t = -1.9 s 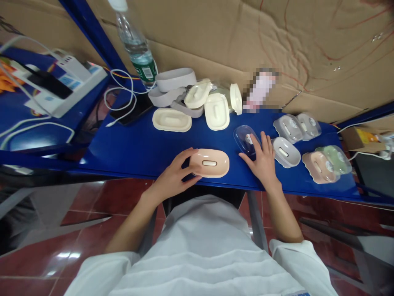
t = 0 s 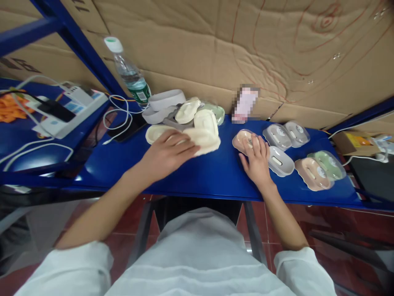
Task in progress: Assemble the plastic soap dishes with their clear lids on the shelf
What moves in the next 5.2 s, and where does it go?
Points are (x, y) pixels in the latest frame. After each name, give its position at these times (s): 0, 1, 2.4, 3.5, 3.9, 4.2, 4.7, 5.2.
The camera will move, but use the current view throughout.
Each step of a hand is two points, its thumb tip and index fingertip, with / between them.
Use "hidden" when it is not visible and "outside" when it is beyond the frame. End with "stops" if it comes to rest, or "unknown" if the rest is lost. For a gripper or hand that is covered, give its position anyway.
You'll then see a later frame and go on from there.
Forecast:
cream soap dish tray: (203, 141) (186, 168) (187, 176) hidden hidden hidden hidden hidden
cream soap dish tray: (206, 121) (213, 148) (214, 152) stops
gray slotted soap dish: (167, 99) (167, 99) (171, 161) (185, 170) (187, 168) (185, 168) (184, 168) (187, 170)
clear lid with sticker: hidden hidden (163, 119) (161, 120) (154, 127) (150, 126) (180, 165) (186, 167)
left hand: (192, 152)/(200, 150) (164, 152)/(166, 142) (161, 176)/(160, 172) (165, 125)/(157, 113) (162, 132)/(157, 124) (163, 131)/(156, 119) (182, 178)/(187, 167) (187, 180)/(193, 166)
right hand: (241, 155)/(241, 140) (227, 146)/(222, 139) (200, 188)/(194, 170) (204, 182)/(200, 170) (207, 179)/(202, 169) (207, 179)/(202, 168) (205, 179)/(199, 163) (201, 181)/(197, 163)

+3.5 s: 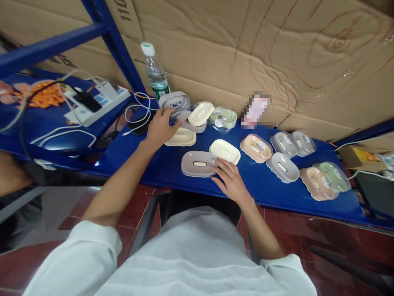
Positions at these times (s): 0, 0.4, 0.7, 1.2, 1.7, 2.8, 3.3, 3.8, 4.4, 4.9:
cream soap dish tray: (225, 151) (225, 151) (225, 151) (225, 151) (225, 151) (202, 160) (198, 165) (193, 158) (164, 158) (165, 158)
gray slotted soap dish: (199, 164) (200, 163) (199, 163) (199, 162) (202, 164) (266, 170) (263, 166) stops
clear lid with sticker: (179, 117) (172, 123) (169, 121) (197, 159) (202, 160) (268, 168) (265, 164) stops
pale lavender soap dish: (283, 167) (283, 167) (283, 167) (283, 167) (283, 167) (283, 167) (283, 164) (246, 156) (216, 155) (216, 159)
clear lid with sticker: (220, 123) (220, 123) (220, 123) (220, 123) (220, 123) (220, 123) (220, 123) (220, 123) (219, 123) (223, 136)
left hand: (181, 122)/(174, 110) (177, 128)/(173, 121) (178, 127)/(173, 116) (192, 172)/(199, 162) (196, 174)/(203, 161) (192, 175)/(199, 169) (193, 176)/(196, 174) (192, 170)/(193, 167) (192, 166)/(195, 158) (210, 161)/(211, 145)
right hand: (213, 178)/(209, 167) (215, 176)/(211, 166) (215, 176)/(211, 165) (213, 175)/(210, 160) (210, 177)/(207, 160) (277, 183)/(283, 170) (285, 175)/(287, 171) (253, 174)/(254, 167) (218, 129)/(219, 108) (230, 133)/(231, 123)

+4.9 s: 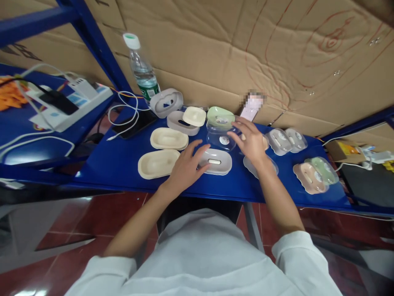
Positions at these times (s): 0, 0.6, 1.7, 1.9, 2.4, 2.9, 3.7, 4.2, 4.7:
cream soap dish tray: (158, 164) (158, 164) (158, 164) (158, 164) (158, 164) (158, 164) (161, 164) (172, 162) (175, 162)
pale lavender soap dish: (215, 162) (216, 164) (214, 166) (214, 170) (216, 171) (245, 176) (255, 160) stops
clear lid with sticker: (221, 138) (216, 160) (215, 163) (214, 166) (216, 167) (246, 174) (256, 156) stops
clear lid with sticker: (220, 123) (223, 143) (223, 143) (223, 143) (223, 143) (225, 144) (207, 171) (207, 171) (223, 180)
green slotted soap dish: (220, 116) (220, 116) (220, 116) (220, 116) (220, 116) (220, 116) (224, 120) (215, 147) (214, 146)
left hand: (209, 164)/(210, 148) (205, 171)/(210, 162) (204, 176)/(213, 167) (203, 182)/(212, 173) (205, 178)/(211, 167) (218, 159)/(223, 147) (164, 181)/(165, 172) (171, 179)/(172, 174) (175, 176)/(177, 172)
right hand: (228, 135)/(229, 125) (225, 176)/(221, 163) (223, 180)/(217, 167) (223, 184)/(216, 172) (221, 184)/(218, 169) (247, 190)/(252, 177) (226, 128)/(225, 125) (221, 157)/(216, 152) (223, 194)/(220, 180)

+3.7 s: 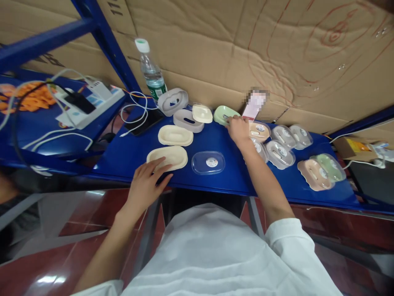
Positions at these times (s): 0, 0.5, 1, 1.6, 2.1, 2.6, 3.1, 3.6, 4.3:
cream soap dish tray: (167, 158) (178, 156) (180, 156) (176, 159) (218, 175) hidden hidden hidden hidden
clear lid with sticker: (208, 163) (208, 163) (226, 172) (202, 162) (184, 154) (184, 154) (179, 153) (215, 156) (210, 159)
green slotted soap dish: (227, 116) (218, 142) (217, 140) (219, 140) (225, 158) (220, 167) (215, 158) (213, 159) (208, 161)
left hand: (170, 174)/(171, 165) (177, 170)/(178, 166) (181, 169)/(182, 165) (175, 178)/(176, 175) (216, 182)/(219, 172) (211, 181)/(216, 172) (178, 166)/(179, 151) (211, 167)/(216, 156) (203, 172)/(207, 160)
right hand: (229, 124)/(229, 121) (224, 152)/(220, 147) (226, 187)/(223, 174) (203, 159)/(199, 146) (234, 171)/(227, 163) (228, 184)/(221, 177) (224, 174)/(224, 155) (224, 173)/(221, 157) (218, 175)/(210, 163)

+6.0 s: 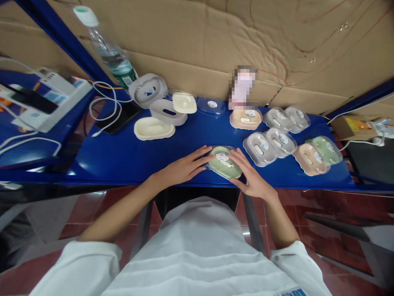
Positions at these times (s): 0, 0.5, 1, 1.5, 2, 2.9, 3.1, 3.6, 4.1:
cream soap dish tray: (155, 128) (155, 128) (155, 128) (155, 128) (155, 128) (158, 131) (175, 145) (193, 156) (198, 155)
clear lid with sticker: (223, 159) (221, 154) (222, 152) (222, 154) (227, 153) (238, 147) stops
green slotted soap dish: (225, 164) (219, 158) (221, 156) (221, 157) (226, 156) (236, 150) stops
left hand: (204, 169)/(216, 157) (209, 169)/(217, 157) (210, 164)/(219, 155) (211, 165)/(219, 156) (215, 162)/(225, 154) (159, 147)/(160, 138) (171, 158)/(174, 153) (187, 167)/(190, 162) (171, 133)/(177, 125)
right hand: (231, 179)/(228, 157) (223, 173)/(223, 157) (226, 170)/(225, 153) (226, 170)/(227, 154) (230, 168)/(233, 149) (235, 163)/(246, 142) (236, 129)/(237, 116) (228, 110)/(231, 104) (205, 167)/(198, 154)

